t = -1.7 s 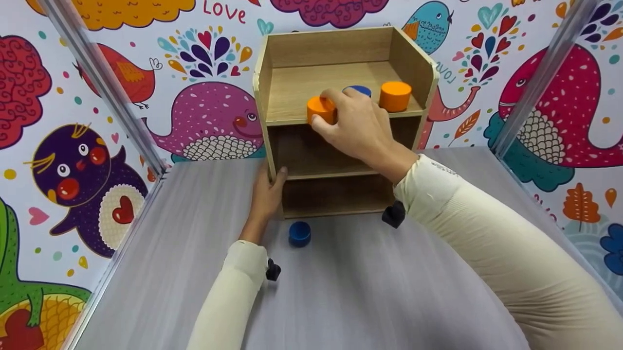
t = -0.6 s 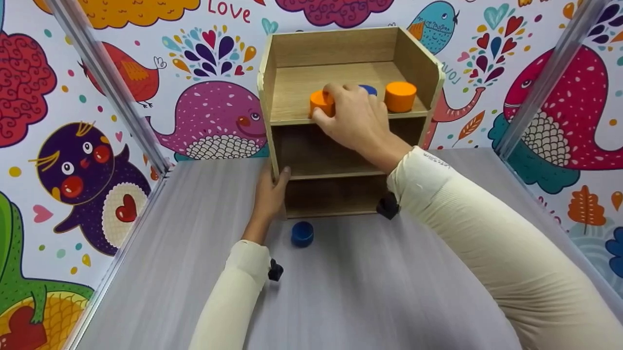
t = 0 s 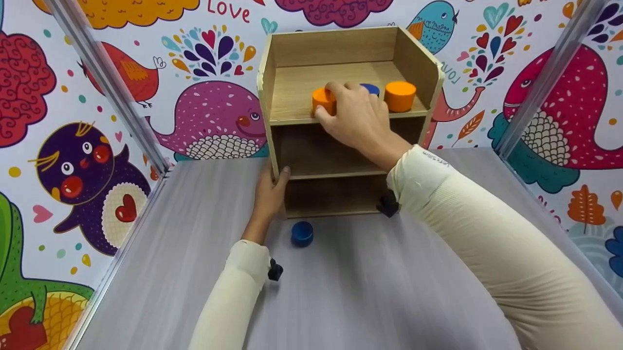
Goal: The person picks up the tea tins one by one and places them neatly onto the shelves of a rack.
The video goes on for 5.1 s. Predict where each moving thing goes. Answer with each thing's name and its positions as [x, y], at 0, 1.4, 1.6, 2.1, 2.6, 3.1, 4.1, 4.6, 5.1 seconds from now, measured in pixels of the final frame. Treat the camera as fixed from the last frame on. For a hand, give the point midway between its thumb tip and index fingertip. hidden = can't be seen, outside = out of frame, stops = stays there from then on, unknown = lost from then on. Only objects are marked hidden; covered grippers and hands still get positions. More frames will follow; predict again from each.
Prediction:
round blue tea tin: [302, 233] [302, 233] [302, 233] [302, 233] [302, 234] [302, 234] [302, 233] [302, 225] [303, 216]
right hand: [323, 101] [339, 194] [325, 212] [306, 234] [301, 239] [300, 241] [300, 240] [300, 232] [301, 221]

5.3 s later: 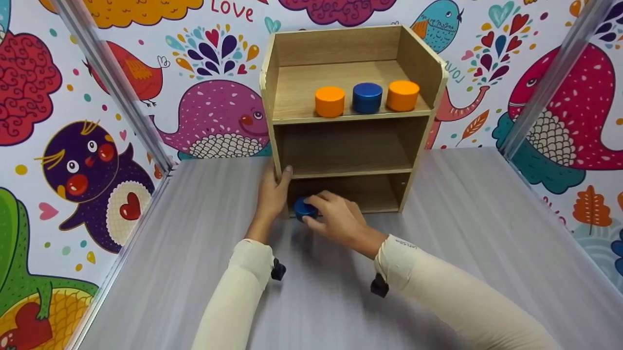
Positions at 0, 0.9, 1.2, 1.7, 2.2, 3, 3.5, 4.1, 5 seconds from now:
round blue tea tin: [306, 209] [301, 189] [298, 178] [293, 160] [294, 139] [296, 111] [295, 106] stops
right hand: [303, 216] [297, 194] [296, 183] [291, 164] [291, 142] [292, 112] [289, 107] [286, 105] [292, 101]

